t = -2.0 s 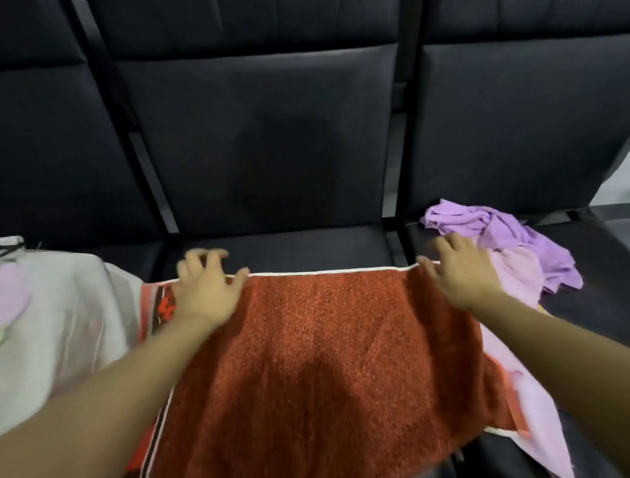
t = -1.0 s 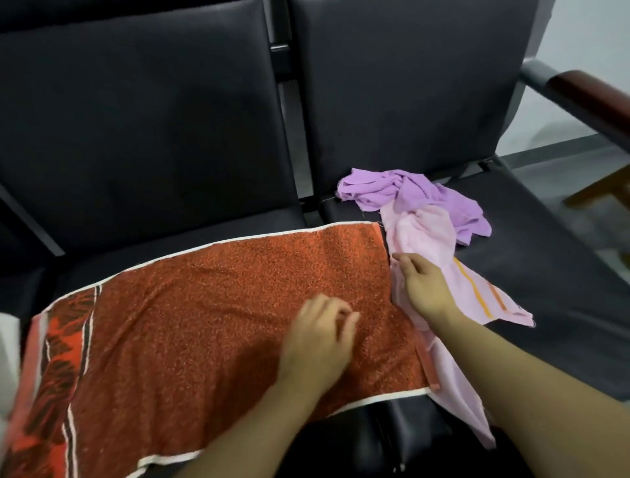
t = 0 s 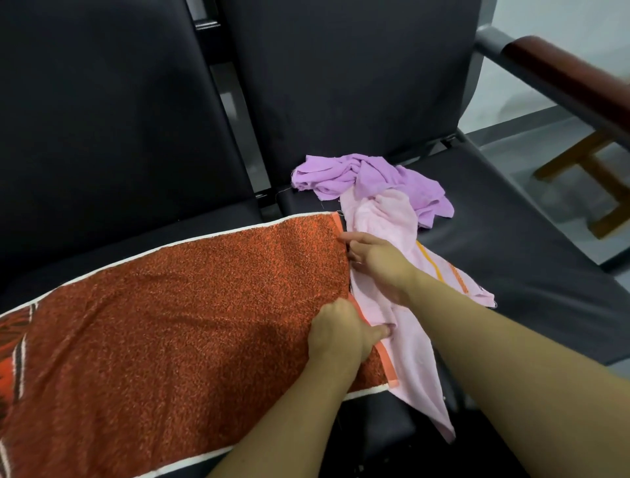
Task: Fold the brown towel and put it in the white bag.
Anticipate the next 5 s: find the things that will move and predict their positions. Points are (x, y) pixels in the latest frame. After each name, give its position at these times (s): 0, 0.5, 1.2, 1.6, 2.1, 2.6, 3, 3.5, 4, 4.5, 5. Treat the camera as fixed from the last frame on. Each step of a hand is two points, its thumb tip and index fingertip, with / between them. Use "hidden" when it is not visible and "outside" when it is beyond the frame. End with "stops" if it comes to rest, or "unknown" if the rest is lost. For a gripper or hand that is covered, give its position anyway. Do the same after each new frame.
brown towel: (182, 345) (182, 345) (184, 365) (218, 368) (137, 395) (160, 397) (185, 370) (176, 370) (175, 372) (137, 349) (155, 360)
left hand: (393, 321)/(347, 316) (382, 323)/(365, 340) (379, 318)/(383, 324) (451, 308)/(443, 338) (137, 348)/(157, 397) outside outside (36, 379)/(25, 392) (44, 377)/(28, 419) outside outside
right hand: (352, 248)/(337, 240) (319, 241)/(334, 246) (365, 220)/(366, 212) (412, 197)/(418, 177) (179, 204)/(207, 170) outside/(27, 261) (40, 301)/(49, 295) (241, 326)/(250, 320) (221, 356)/(249, 369) (191, 307)/(190, 310) (206, 299)/(211, 289)

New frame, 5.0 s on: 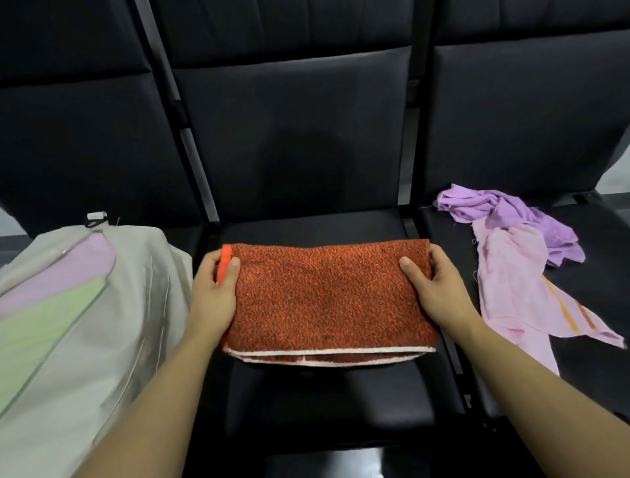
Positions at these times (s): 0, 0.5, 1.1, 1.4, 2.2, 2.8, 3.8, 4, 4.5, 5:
brown towel: (328, 301) (333, 324) (336, 318) (337, 318) (338, 268) (344, 328) (333, 328) (336, 329) (309, 322) outside
left hand: (235, 258)/(237, 252) (318, 327)/(317, 330) (321, 325)/(318, 300) (312, 308)/(279, 309) (301, 252)/(301, 245) (303, 296)/(282, 289) (307, 305)/(265, 304) (314, 317)/(277, 326) (293, 295)/(287, 301) outside
right hand: (402, 261)/(405, 255) (371, 309)/(367, 299) (350, 343)/(347, 339) (371, 300)/(382, 303) (377, 259)/(371, 247) (370, 305)/(390, 289) (353, 312)/(374, 315) (359, 309)/(376, 315) (335, 299)/(332, 304) (60, 266)/(65, 249)

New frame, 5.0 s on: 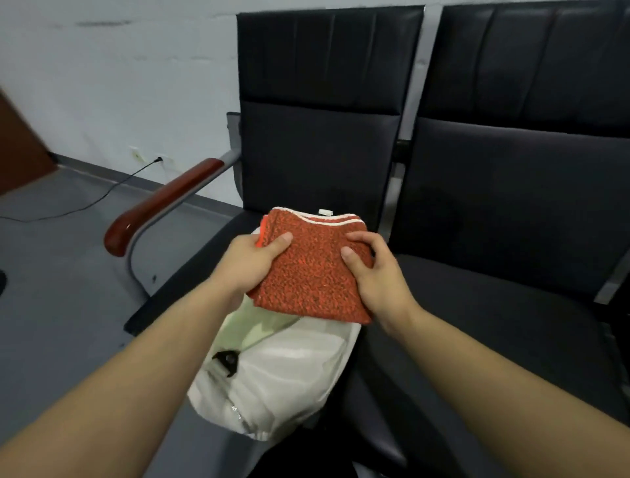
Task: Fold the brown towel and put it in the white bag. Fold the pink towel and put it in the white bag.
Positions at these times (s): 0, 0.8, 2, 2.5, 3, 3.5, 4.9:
brown towel: (312, 267) (274, 290) (290, 306) stops
left hand: (293, 235)/(292, 247) (313, 282)/(310, 253) (486, 302)/(473, 258) outside outside outside (582, 235)/(487, 247)
right hand: (344, 249)/(347, 237) (311, 279)/(325, 292) (524, 313)/(517, 283) outside outside outside outside

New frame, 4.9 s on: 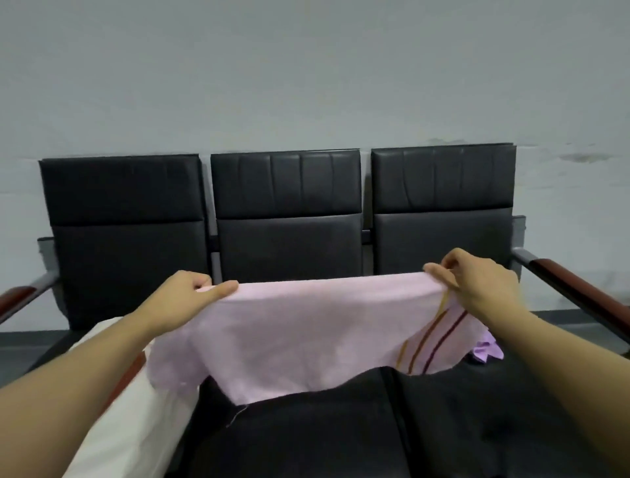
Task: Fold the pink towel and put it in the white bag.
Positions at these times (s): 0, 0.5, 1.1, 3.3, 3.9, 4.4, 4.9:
pink striped towel: (315, 330) (306, 398) (328, 399) (351, 388) (343, 382) (351, 384) (304, 391)
left hand: (235, 284)/(195, 302) (199, 315)/(149, 337) (270, 330)/(241, 345) (465, 420)/(466, 433) (443, 379)/(444, 403) (452, 375)/(461, 385) (321, 356)/(329, 381)
right hand: (430, 262)/(449, 270) (436, 300)/(469, 304) (402, 335)/(424, 336) (431, 358)/(440, 369) (450, 342)/(449, 338) (460, 320)/(464, 310) (344, 322)/(353, 312)

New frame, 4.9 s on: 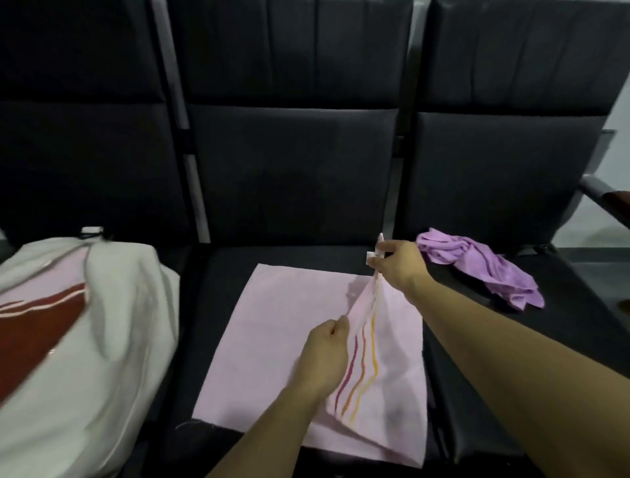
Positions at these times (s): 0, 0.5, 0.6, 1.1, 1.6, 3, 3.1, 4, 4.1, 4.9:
pink striped towel: (315, 350) (285, 353) (283, 353) (294, 351) (303, 348) (315, 351) (315, 351) (313, 353) (313, 351) (316, 342)
left hand: (343, 313)/(349, 341) (209, 331)/(212, 353) (205, 346)/(206, 364) (233, 321)/(216, 345) (244, 316)/(237, 334) (306, 377)/(306, 378) (306, 374)/(301, 369) (293, 349)/(284, 362) (288, 340)/(283, 355) (285, 305)/(277, 301)
right hand: (369, 262)/(379, 249) (236, 262)/(252, 257) (239, 261)/(247, 260) (374, 326)/(378, 336) (365, 347)/(384, 360) (349, 346)/(344, 337) (346, 350)/(344, 339) (336, 360)/(352, 376) (340, 351)/(350, 368) (345, 315)/(355, 306)

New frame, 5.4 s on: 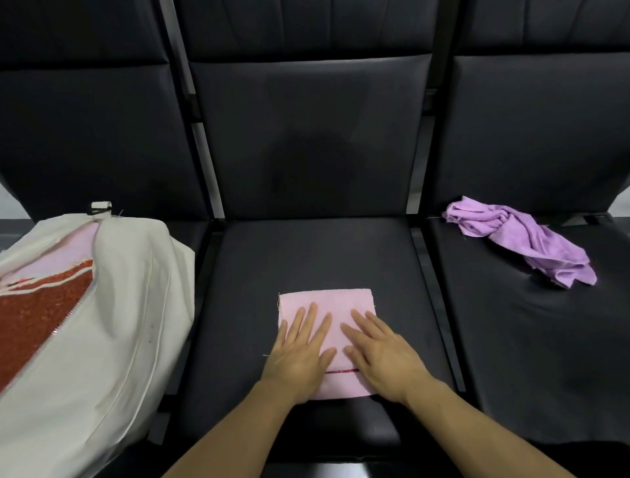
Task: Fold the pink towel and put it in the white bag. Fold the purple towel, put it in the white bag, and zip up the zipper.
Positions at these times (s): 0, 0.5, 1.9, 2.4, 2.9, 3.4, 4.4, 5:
pink striped towel: (331, 340) (325, 353) outside outside outside outside hidden hidden
purple towel: (520, 236) (520, 236) (520, 236) (520, 236) (520, 236) (520, 236) (520, 236) (548, 233)
left hand: (332, 343)/(327, 306) (300, 321)/(254, 323) outside (69, 318)/(78, 265) (102, 324)/(102, 279) (106, 273)/(92, 225) (536, 279)/(523, 259) (553, 246)/(547, 240)
right hand: (350, 343)/(343, 320) (359, 324)/(374, 325) (38, 288)/(85, 272) (15, 300)/(98, 334) (4, 309)/(79, 349) (188, 276)/(208, 240) (568, 280)/(563, 269) (581, 253)/(598, 258)

